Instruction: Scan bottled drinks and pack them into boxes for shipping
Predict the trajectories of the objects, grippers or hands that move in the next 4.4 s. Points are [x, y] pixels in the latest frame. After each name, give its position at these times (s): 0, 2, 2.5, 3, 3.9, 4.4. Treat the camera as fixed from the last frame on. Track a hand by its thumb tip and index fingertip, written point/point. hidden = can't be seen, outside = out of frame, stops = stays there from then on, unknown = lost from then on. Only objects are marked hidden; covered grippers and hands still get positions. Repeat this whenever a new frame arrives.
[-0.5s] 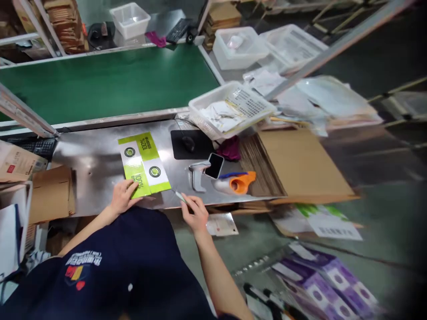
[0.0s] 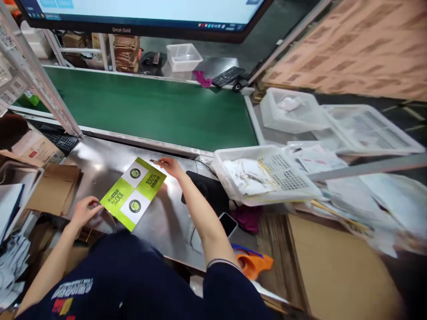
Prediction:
green and white drink carton: [133, 194] [143, 186] [131, 179] [137, 185] [134, 176] [138, 173]
pale green box cutter: [155, 163] hidden [171, 195] stops
gray handheld barcode scanner: [195, 236] [195, 236] [195, 236] [195, 236] [182, 236] [120, 244]
left hand: [104, 206]/[100, 203] [137, 190]/[136, 173] unknown
right hand: [155, 162]/[157, 165] [149, 180]/[150, 175] [139, 174]/[149, 163] [159, 172]/[160, 165] [169, 240]/[177, 232] [122, 256]/[124, 246]

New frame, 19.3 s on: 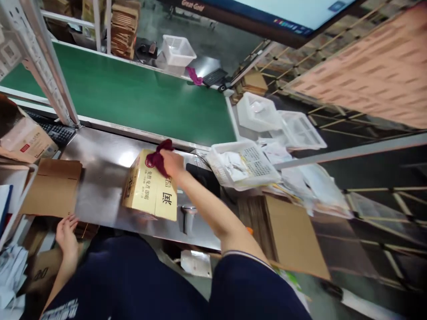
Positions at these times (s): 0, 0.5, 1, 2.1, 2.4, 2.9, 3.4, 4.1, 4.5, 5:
yellow drink carton: [152, 186] [152, 186] [152, 186] [161, 183] [161, 184] [156, 181] [155, 176] [150, 174] stops
pale green box cutter: hidden hidden [183, 193] [183, 193] [185, 191] [189, 189] [193, 187] [175, 238] [167, 233] [169, 229]
gray handheld barcode scanner: [189, 218] [189, 218] [189, 218] [157, 258] [178, 217] stops
dark purple cloth: [159, 157] [198, 175] [236, 191] [232, 198] stops
left hand: [68, 219]/[69, 217] [79, 217]/[77, 216] [109, 213]/[100, 203] [138, 211]/[136, 193] [139, 216]/[132, 202] [149, 218]/[143, 205] [106, 238]/[102, 230] [151, 218]/[143, 212] [155, 214]/[144, 210] [151, 214]/[139, 215]

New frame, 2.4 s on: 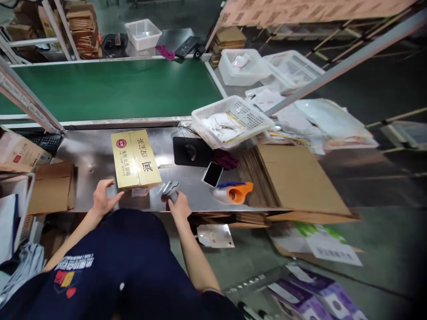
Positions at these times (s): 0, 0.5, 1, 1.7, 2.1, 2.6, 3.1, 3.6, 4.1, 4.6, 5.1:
yellow drink carton: [135, 160] [139, 163] [142, 161] [138, 159] [137, 158] [137, 158] [140, 163] [146, 169] [145, 170] [145, 168] [142, 172]
pale green box cutter: [167, 164] [170, 161] [173, 158] [146, 197] [136, 195] [138, 191] [157, 175] [130, 138] [134, 160] [155, 159] [128, 128]
left hand: [121, 192]/[113, 182] [127, 190]/[120, 180] [102, 221]/[100, 218] [128, 189]/[122, 186] [130, 184]/[122, 185] [128, 186]/[118, 190] [129, 187]/[126, 185] [130, 188]/[128, 186] [112, 166]/[113, 166] [142, 188]/[145, 170] [135, 188]/[135, 181]
right hand: [170, 200]/[175, 193] [166, 172]/[165, 168] [174, 163]/[176, 158] [149, 202]/[145, 193] [139, 196]/[135, 194] [141, 193]/[137, 193] [153, 175]/[153, 174] [134, 138]/[137, 139] [140, 165]/[142, 166] [159, 165]/[159, 165] [130, 133]/[131, 134]

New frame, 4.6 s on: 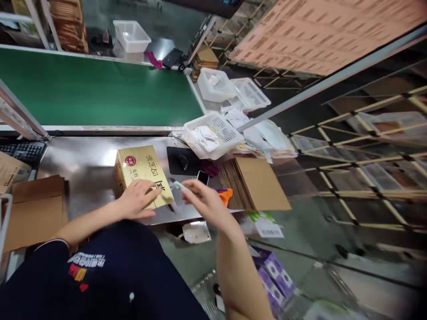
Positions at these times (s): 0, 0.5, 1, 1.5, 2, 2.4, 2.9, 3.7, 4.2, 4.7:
yellow drink carton: [143, 178] [141, 183] [133, 193] [128, 192] [121, 183] [128, 175] [131, 172] [128, 178] [135, 179] [132, 179]
pale green box cutter: [180, 186] [138, 145] [138, 145] [159, 160] [178, 172] [184, 183] stops
left hand: [157, 210]/[159, 191] [153, 214]/[152, 206] [126, 166]/[120, 156] [120, 147]/[123, 153] [98, 149]/[111, 156] [102, 157]/[100, 151] [129, 149]/[127, 144] [140, 186]/[132, 184] [155, 227]/[149, 230] [138, 213]/[142, 209]
right hand: [179, 189]/[175, 187] [136, 147]/[135, 147] [135, 147]/[132, 148] unknown

